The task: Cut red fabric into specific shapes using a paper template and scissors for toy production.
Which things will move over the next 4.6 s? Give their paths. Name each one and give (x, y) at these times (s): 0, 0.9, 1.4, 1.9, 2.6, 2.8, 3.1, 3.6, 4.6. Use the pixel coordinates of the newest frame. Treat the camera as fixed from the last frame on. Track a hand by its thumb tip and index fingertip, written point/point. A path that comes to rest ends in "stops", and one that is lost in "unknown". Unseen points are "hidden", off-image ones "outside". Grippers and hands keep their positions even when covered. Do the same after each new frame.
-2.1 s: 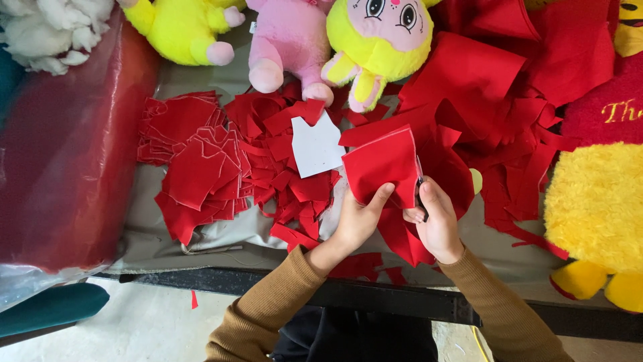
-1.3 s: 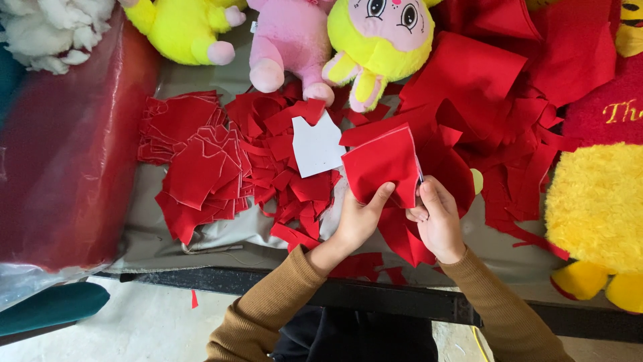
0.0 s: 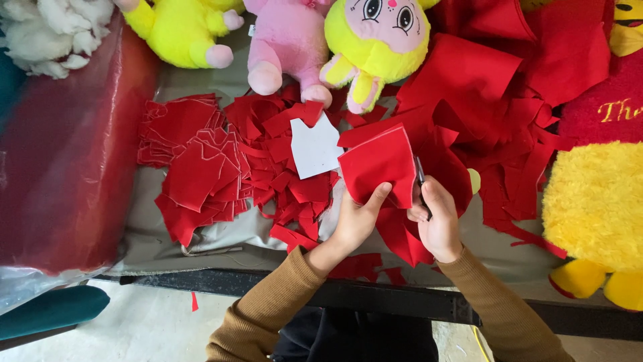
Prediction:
folded red fabric piece with chalk outline: (379, 165) (393, 176) (397, 179) (398, 179) (380, 163) (378, 161) (376, 157) (369, 165) (373, 175)
black-handled scissors: (422, 183) (428, 203) (430, 205) (431, 205) (437, 176) (438, 174) (430, 174) (418, 183) (424, 175)
left hand: (389, 181)/(385, 171) (407, 189)/(401, 184) (409, 190)/(404, 189) (411, 192)/(404, 187) (393, 180)/(387, 173) (387, 176)/(385, 173) (377, 171)/(379, 162) (353, 149)/(357, 155) (409, 206)/(390, 184)
right hand: (426, 181)/(415, 200) (430, 181)/(419, 197) (435, 178)/(426, 197) (437, 178)/(429, 198) (436, 179)/(422, 182) (433, 179)/(423, 179) (414, 183)/(414, 183) (407, 191)/(406, 191) (415, 179)/(411, 181)

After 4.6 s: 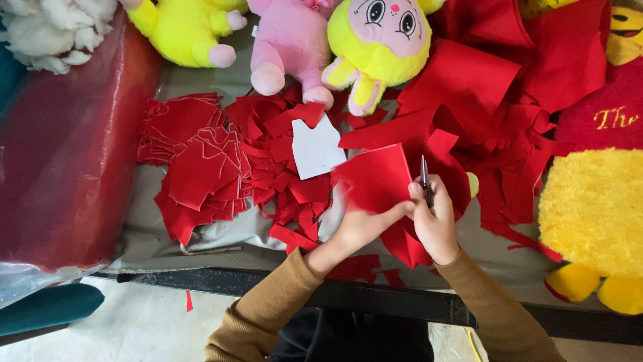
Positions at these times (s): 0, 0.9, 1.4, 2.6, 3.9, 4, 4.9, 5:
folded red fabric piece with chalk outline: (375, 179) (335, 164) (337, 167) (338, 172) (340, 172) (340, 172) (335, 169) (339, 172)
black-handled scissors: (425, 180) (384, 198) (378, 208) stops
left hand: (410, 210)/(391, 187) (365, 177)/(348, 175) (376, 189)/(365, 180) (376, 191)/(370, 180) (371, 191)/(364, 179) (372, 191)/(365, 178) (374, 193)/(366, 178) (378, 194)/(369, 178)
right hand: (416, 183)/(413, 185) (378, 195)/(368, 195) (370, 208)/(366, 204) (379, 208)/(373, 216) (380, 209)/(375, 216) (380, 209)/(375, 217) (381, 211)/(375, 222) (381, 211)/(376, 222)

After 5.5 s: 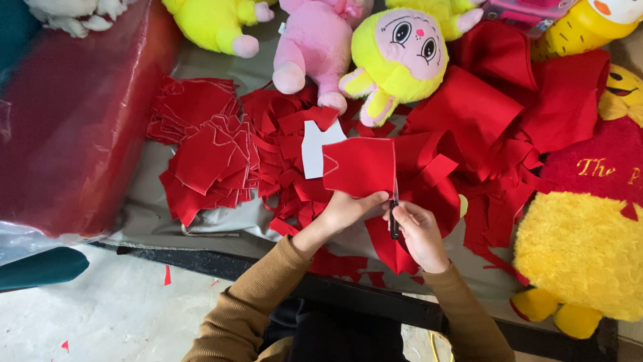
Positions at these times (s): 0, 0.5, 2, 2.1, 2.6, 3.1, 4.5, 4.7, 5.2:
folded red fabric piece with chalk outline: (359, 167) (364, 170) (360, 168) (360, 168) (362, 169) (366, 171) (371, 176) stops
left hand: (392, 195)/(385, 180) (397, 198)/(390, 187) (387, 193)/(384, 181) (390, 195)/(384, 182) (393, 196)/(386, 181) (397, 199)/(389, 187) (403, 204)/(396, 205) stops
right hand: (395, 207)/(387, 214) (394, 206)/(388, 207) (400, 209)/(391, 215) (400, 209)/(392, 215) (398, 209)/(391, 215) (399, 203)/(391, 209) (401, 207)/(395, 200) stops

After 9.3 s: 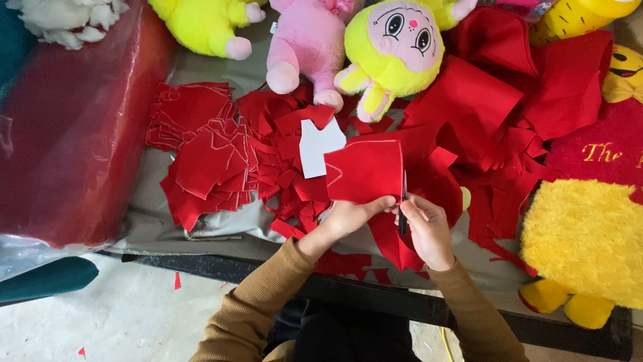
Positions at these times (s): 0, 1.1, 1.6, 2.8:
folded red fabric piece with chalk outline: (364, 171) (367, 174) (368, 175) (375, 180)

